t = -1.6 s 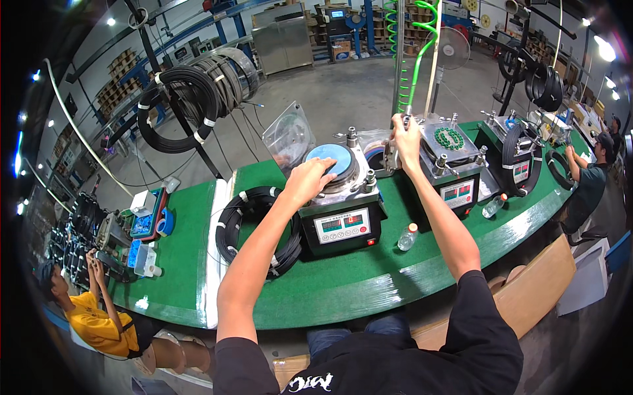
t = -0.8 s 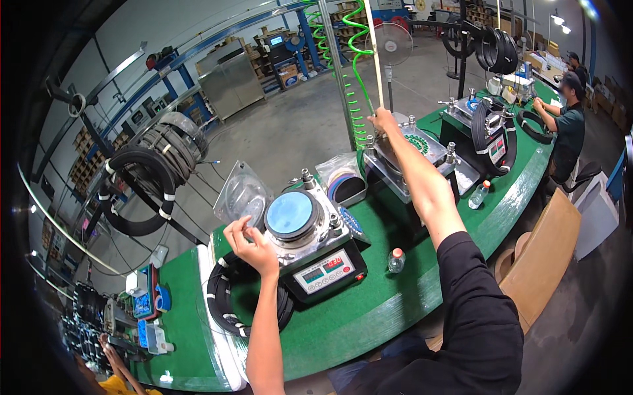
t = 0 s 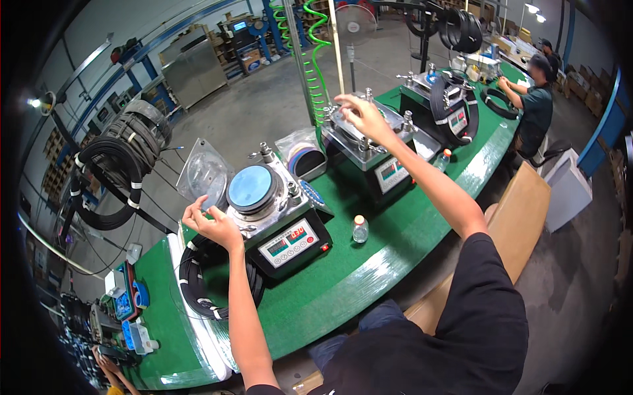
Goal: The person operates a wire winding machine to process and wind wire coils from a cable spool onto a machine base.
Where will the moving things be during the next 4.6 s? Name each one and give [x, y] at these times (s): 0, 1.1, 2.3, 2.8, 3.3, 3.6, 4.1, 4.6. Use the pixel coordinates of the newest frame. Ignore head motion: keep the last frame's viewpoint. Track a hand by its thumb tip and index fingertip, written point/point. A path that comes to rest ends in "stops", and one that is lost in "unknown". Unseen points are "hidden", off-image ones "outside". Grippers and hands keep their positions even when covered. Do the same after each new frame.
small clear bottle with orange cap: [360, 230] [306, 161] [221, 175] [284, 154] [352, 214] [354, 217] [355, 227] [355, 227]
left hand: [211, 209]/[207, 197] [224, 205]/[209, 192] [223, 207]/[208, 195] [219, 209]/[206, 195] [218, 210]/[204, 197] [216, 206]/[198, 202] [216, 198]/[204, 194] [217, 191]/[211, 191]
right hand: [344, 114]/[337, 101] [313, 174]/[307, 151] [244, 190]/[242, 186] [291, 168]/[289, 145] [346, 219]/[351, 201] [348, 225]/[352, 206] [340, 211]/[342, 182] [226, 148]/[234, 147]

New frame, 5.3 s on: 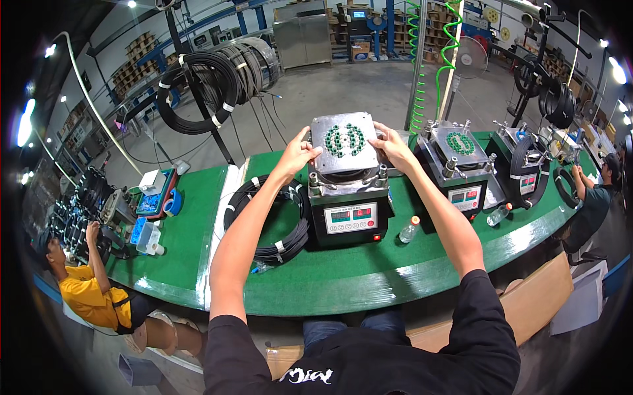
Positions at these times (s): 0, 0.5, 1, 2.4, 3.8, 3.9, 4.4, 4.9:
square metal fixture plate with green connectors: [344, 141] [342, 150] stops
left hand: [323, 150]/[307, 128] [320, 160]/[308, 142] [320, 174]/[314, 148] [323, 140]/[325, 130] [491, 206]/[491, 205] [499, 202]/[496, 202] [523, 178]/[521, 174] [513, 170]/[510, 170]
right hand: [368, 138]/[367, 122] [366, 153]/[370, 135] [370, 160]/[369, 145] [344, 133]/[351, 131] [510, 204]/[505, 195] [522, 202]/[517, 194] [545, 167]/[550, 165] [539, 164]/[541, 163]

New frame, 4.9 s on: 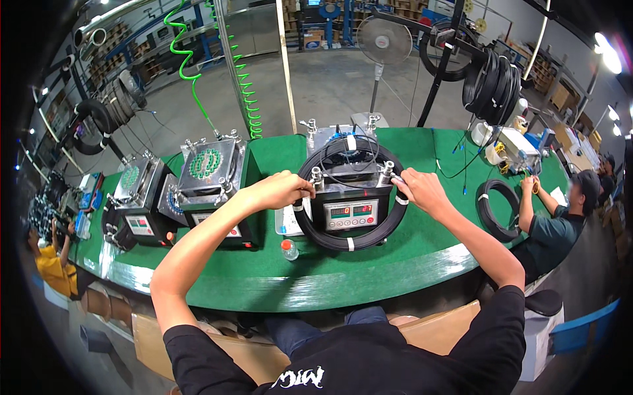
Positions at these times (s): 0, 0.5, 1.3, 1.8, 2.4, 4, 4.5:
left hand: [307, 194]/[311, 193] [303, 195]/[307, 196] [308, 118]/[306, 130] [306, 127]/[306, 131] [310, 134]/[310, 133] [315, 229]/[291, 222] [315, 232]/[290, 223]
right hand: [395, 183]/[407, 181] [396, 166]/[406, 180] [373, 115]/[370, 117] [373, 118]/[376, 112] [381, 132]/[374, 127] [406, 194]/[396, 198] [371, 115]/[371, 119]

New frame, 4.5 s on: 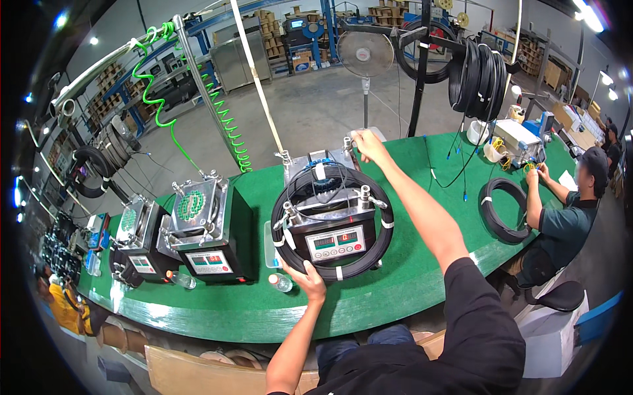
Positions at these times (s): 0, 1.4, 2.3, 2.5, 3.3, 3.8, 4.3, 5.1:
left hand: [305, 264]/[280, 256] [308, 264]/[283, 255] [265, 152]/[270, 151] [279, 145]/[285, 150] [284, 143]/[298, 149] [284, 183]/[286, 167] [283, 226]/[281, 213] [283, 221]/[277, 223]
right hand: [351, 135]/[353, 139] [337, 139]/[329, 132] [375, 192]/[371, 176] [381, 192]/[379, 177] stops

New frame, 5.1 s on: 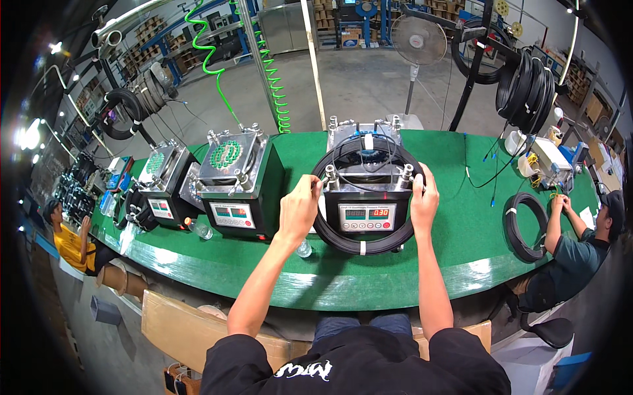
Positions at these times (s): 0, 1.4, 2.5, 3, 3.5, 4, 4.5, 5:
left hand: [321, 184]/[314, 185] [348, 188]/[351, 172] [341, 193]/[336, 175] [343, 191]/[334, 175] [345, 191]/[337, 174] [321, 162]/[320, 145] [325, 164]/[330, 148] [338, 119]/[337, 118]
right hand: [420, 177]/[421, 165] [402, 185]/[416, 176] [377, 137]/[375, 128] [381, 134]/[379, 129] [375, 132]/[377, 125] [397, 146]/[405, 144] [399, 151]/[406, 152] [401, 153]/[408, 156]

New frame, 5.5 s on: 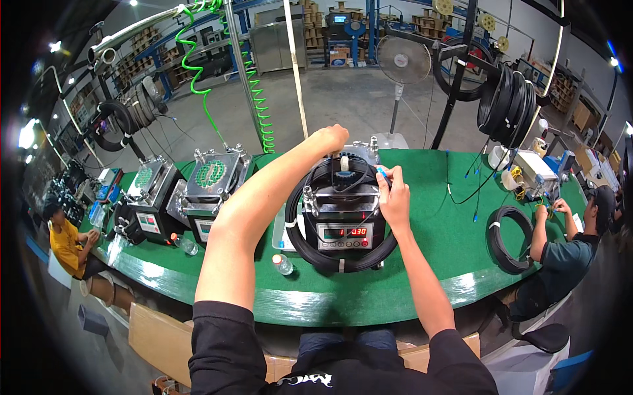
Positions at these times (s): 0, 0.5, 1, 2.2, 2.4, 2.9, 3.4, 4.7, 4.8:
black cable coil with white tape and blue connectors: [341, 214] [341, 216] [343, 214] [344, 217] [344, 216] [347, 216] [345, 300] [346, 321] [346, 320]
left hand: [332, 154]/[332, 147] [329, 157]/[325, 154] [335, 143]/[327, 142] [284, 206]/[289, 185] [300, 220]/[292, 188] [291, 219]/[279, 179] [293, 299]/[286, 263] [275, 274]/[277, 274] [290, 263]/[293, 262]
right hand: [380, 174]/[386, 177] [379, 174]/[385, 176] [384, 175]/[389, 178] [402, 194]/[394, 179] [394, 214]/[400, 185] [406, 216]/[412, 176] [398, 293]/[399, 258] [409, 271]/[403, 267] [392, 266]/[390, 261]

